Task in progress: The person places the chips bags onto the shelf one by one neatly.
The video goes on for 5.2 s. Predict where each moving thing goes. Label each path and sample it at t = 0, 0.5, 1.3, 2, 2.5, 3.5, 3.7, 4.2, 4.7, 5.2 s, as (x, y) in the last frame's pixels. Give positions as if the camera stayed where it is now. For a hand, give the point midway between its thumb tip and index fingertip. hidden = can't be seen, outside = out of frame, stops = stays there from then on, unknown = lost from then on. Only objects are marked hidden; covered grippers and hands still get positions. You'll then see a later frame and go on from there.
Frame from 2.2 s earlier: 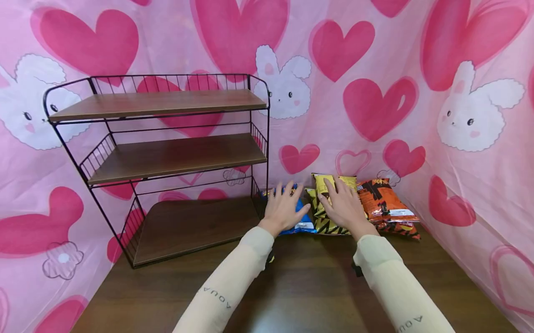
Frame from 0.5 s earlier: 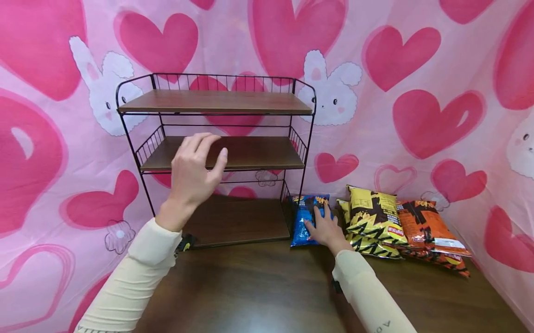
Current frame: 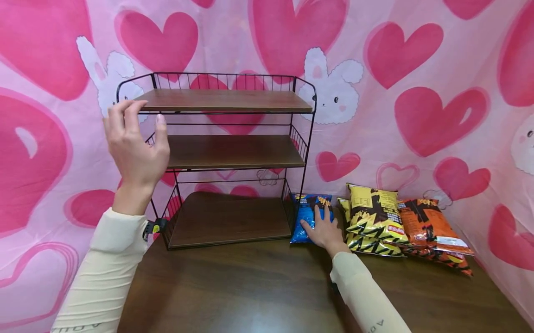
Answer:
blue chips bag: (310, 218) (310, 218) (310, 218) (310, 218) (313, 218) (315, 217) (317, 217) (318, 217) (320, 216) (324, 220)
left hand: (151, 106) (142, 100) (142, 93) (148, 96) stops

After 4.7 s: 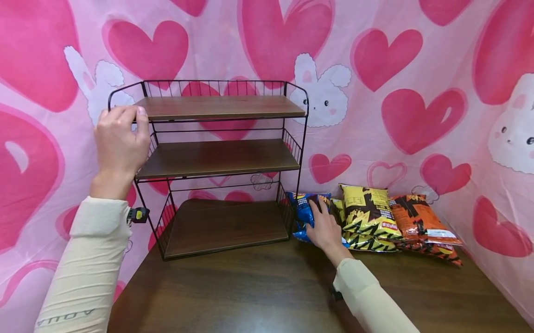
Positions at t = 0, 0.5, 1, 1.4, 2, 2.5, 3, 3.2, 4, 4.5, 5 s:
blue chips bag: (315, 218) (319, 222) (322, 227) (326, 232) (329, 243) (332, 252) (328, 258) (325, 259) (322, 261) (323, 266) (324, 267)
right hand: (309, 213) (311, 217) (315, 222) (319, 227) (322, 240) (325, 250) (322, 257) (319, 259) (312, 250) (311, 257) (310, 258)

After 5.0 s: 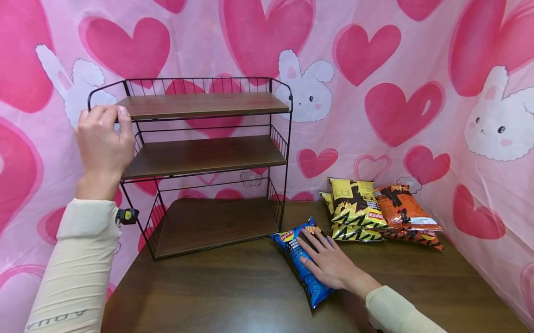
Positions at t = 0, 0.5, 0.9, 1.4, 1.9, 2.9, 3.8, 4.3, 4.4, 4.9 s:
blue chips bag: (313, 259) (313, 259) (314, 259) (314, 258) (315, 257) (315, 255) (314, 244) (311, 248) (309, 250) (307, 257)

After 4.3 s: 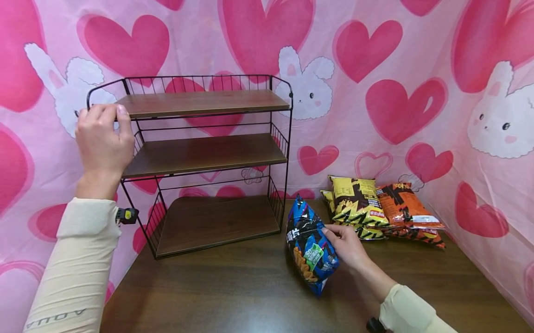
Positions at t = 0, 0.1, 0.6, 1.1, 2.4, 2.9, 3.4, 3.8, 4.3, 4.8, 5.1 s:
blue chips bag: (311, 246) (309, 248) (308, 255) (309, 259) (315, 263) stops
right hand: (322, 230) (321, 231) (319, 239) (319, 247) (306, 226) (296, 245) (299, 250) (303, 251) stops

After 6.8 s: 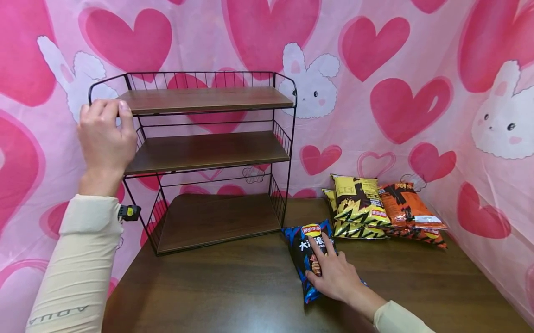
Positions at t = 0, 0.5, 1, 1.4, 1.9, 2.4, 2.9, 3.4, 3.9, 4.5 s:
blue chips bag: (317, 260) (318, 258) (316, 257) (307, 255) (283, 251) (258, 229) (244, 212) (243, 212) (239, 214) (234, 214)
right hand: (307, 257) (309, 255) (308, 254) (300, 255) (277, 253) (254, 229) (238, 210) (233, 208) (237, 220) (228, 223)

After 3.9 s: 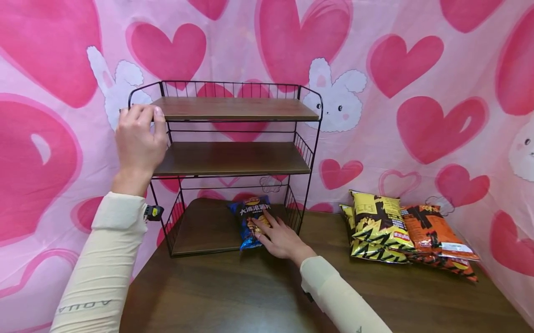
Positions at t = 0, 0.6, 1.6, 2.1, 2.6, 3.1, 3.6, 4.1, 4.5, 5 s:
blue chips bag: (256, 222) (251, 222) (238, 220) stops
right hand: (254, 229) (245, 230) (232, 227) unknown

